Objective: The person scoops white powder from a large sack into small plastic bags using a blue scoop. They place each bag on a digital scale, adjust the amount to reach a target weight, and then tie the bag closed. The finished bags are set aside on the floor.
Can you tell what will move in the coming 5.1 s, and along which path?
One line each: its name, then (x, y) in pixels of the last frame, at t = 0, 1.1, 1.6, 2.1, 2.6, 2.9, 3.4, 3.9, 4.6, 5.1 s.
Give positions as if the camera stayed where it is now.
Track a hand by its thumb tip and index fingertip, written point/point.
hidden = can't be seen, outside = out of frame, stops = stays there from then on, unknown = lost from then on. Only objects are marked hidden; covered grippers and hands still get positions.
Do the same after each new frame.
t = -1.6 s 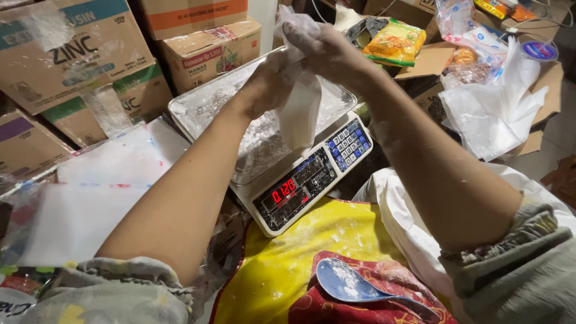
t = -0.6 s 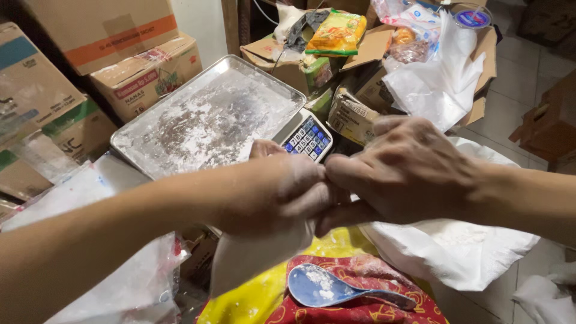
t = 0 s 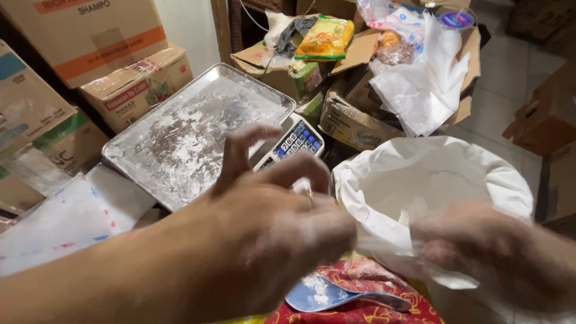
filled plastic bag of white powder: hidden (270, 210) (268, 258) (274, 260) (262, 257) (264, 253) (268, 256) (265, 259) (268, 263) (277, 242)
left hand: (334, 245)/(342, 255) (272, 174)/(279, 165) (264, 211)/(262, 207) (258, 224)/(260, 205) (244, 209)/(234, 195) (249, 208)/(234, 194) (264, 220)/(260, 219) (260, 218)/(256, 225) (253, 235)/(256, 213) (261, 223)/(273, 215)
right hand: (372, 126)/(381, 132) (292, 160)/(282, 174) (273, 197)/(263, 205) (260, 217)/(260, 210) (254, 219)/(257, 218) (263, 215)/(255, 213) (269, 225)/(263, 212) (265, 240)/(264, 228) (258, 231)/(257, 230) (274, 202)/(269, 220)

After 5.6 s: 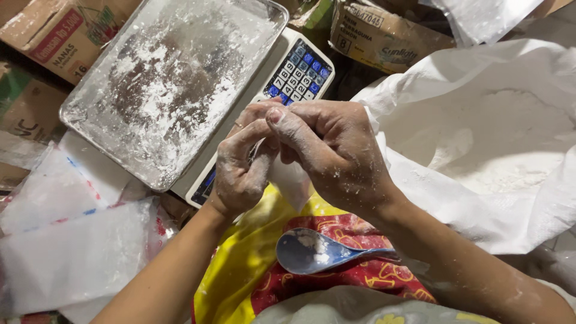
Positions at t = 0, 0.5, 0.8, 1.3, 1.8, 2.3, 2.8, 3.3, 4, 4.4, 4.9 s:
filled plastic bag of white powder: (290, 176) (337, 146) (435, 140) outside outside outside outside hidden hidden hidden hidden
flat pack of clear plastic bags: (76, 259) (76, 259) (76, 259) (76, 259) (76, 259) (76, 259) (76, 259) (76, 259) (76, 259) (76, 259) (34, 277)
left hand: (270, 144)/(288, 131) (324, 86)/(340, 83) (473, 41)/(480, 51) outside outside outside outside (555, 235)/outside (318, 209)/(327, 191) (177, 227)/(156, 215) (121, 246)/(112, 246)
right hand: (280, 114)/(272, 146) (362, 93)/(357, 78) (476, 165)/(435, 105) outside outside outside outside outside (407, 173)/(417, 154) (239, 246)/(232, 216) (147, 239)/(150, 227)

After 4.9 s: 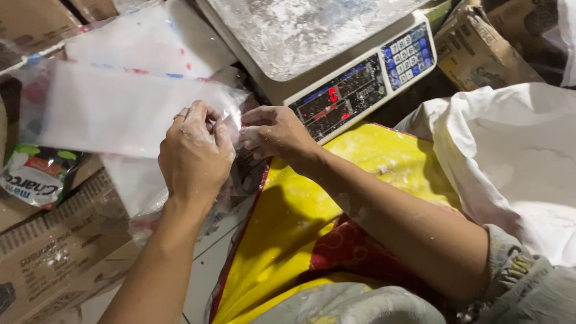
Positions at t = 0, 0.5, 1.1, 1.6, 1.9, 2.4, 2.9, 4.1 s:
clear open plastic bag: hidden (240, 116) (319, 94) (357, 98) (372, 99) (442, 99) (464, 105) (406, 109)
flat pack of clear plastic bags: (131, 108) (133, 112) (135, 110) (127, 103) (125, 103) (147, 97) stops
left hand: (220, 123)/(213, 119) (214, 114)/(205, 117) (288, 122)/(270, 116) (275, 119)/(236, 81) (268, 107)/(260, 92) (120, 10)/(123, 5) outside (417, 98)/(406, 102)
right hand: (239, 131)/(236, 124) (250, 115)/(253, 124) (353, 82)/(346, 72) (421, 101)/(430, 107) (443, 95)/(449, 99) (478, 91)/(470, 91) (478, 85)/(471, 86) (409, 124)/(421, 108)

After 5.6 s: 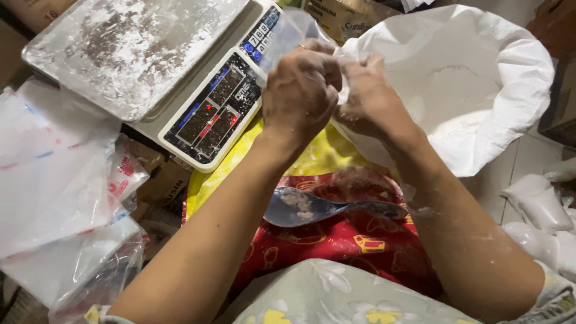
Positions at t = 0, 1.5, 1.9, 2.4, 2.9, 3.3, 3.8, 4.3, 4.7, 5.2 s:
clear open plastic bag: (301, 45) (345, 87) (352, 86) (352, 86) (351, 83) (369, 82) (376, 74) (376, 87) (384, 87) (402, 88)
translucent plastic scoop: hidden hidden hidden (394, 116) (391, 108) (409, 92) (432, 86) (482, 41) (483, 28) (486, 16)
left hand: (315, 78)/(327, 85) (321, 82)/(337, 79) (326, 82)/(341, 80) (323, 85)/(339, 82) (323, 82)/(339, 78) (339, 80)/(357, 76) (358, 70)/(364, 54) (412, 53)/(406, 59) (442, 52)/(427, 59) (442, 39)/(445, 41)
right hand: (329, 100)/(323, 61) (418, 106)/(444, 65) (399, 116)/(418, 80) (392, 114)/(403, 108) (412, 94)/(409, 98) (437, 86)/(433, 90) (465, 76)/(465, 80) (553, 7)/(540, 19) outside (482, 0)/outside

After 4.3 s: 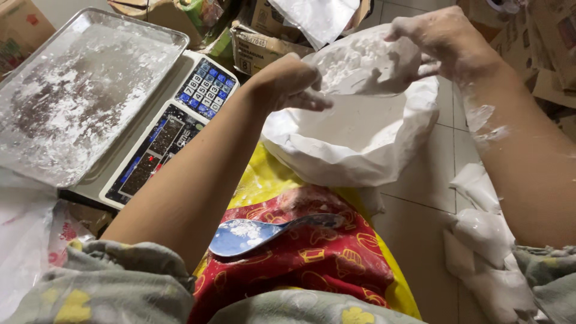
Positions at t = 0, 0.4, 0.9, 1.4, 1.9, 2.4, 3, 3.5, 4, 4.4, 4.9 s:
clear open plastic bag: (297, 115) (306, 114) (322, 111) (326, 111) (332, 113) (331, 110) (321, 109) (310, 111) (305, 105) (293, 93) (236, 84)
translucent plastic scoop: (367, 63) (367, 52) (365, 43) (370, 42) (371, 45) (367, 44) (366, 38) (382, 45) (371, 90) hidden hidden
left hand: (317, 82)/(316, 87) (343, 76)/(335, 84) (341, 65)/(346, 66) (347, 69)/(353, 63) (349, 66)/(352, 61) (343, 65)/(353, 57) (326, 66)/(335, 45) (300, 74)/(308, 48) (287, 74)/(295, 40) (280, 35)/(276, 12) (206, 23)/outside
right hand: (407, 30)/(403, 39) (361, 31)/outside (356, 32)/(393, 8) (356, 30)/(388, 17) (357, 28)/(388, 22) (354, 25)/(385, 14) (370, 14)/(397, 12) (409, 24)/(429, 21) (376, 81)/(407, 51) (350, 42)/(343, 56) (242, 18)/outside

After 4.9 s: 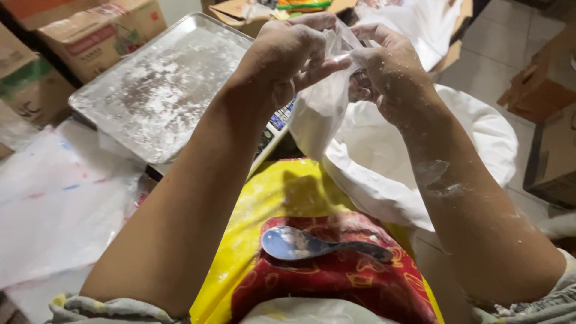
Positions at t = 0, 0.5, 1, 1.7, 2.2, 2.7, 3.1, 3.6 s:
clear open plastic bag: (320, 106) (239, 61) (201, 69) (193, 64) stops
blue plastic spoon: (309, 246) (309, 246) (309, 246) (309, 246) (309, 242) (346, 190) (415, 156) (436, 159)
left hand: (322, 54)/(336, 20) outside (161, 10)/outside (123, 33)/(122, 26) (251, 175)/(254, 173) (295, 168)/(295, 164) (334, 172)/(334, 167) (336, 180)/(337, 176)
right hand: (350, 55)/(344, 36) outside (206, 7)/outside (250, 55)/(255, 55) (330, 257)/(327, 234) (371, 201)/(369, 195) (432, 161)/(418, 167) (445, 156)/(440, 154)

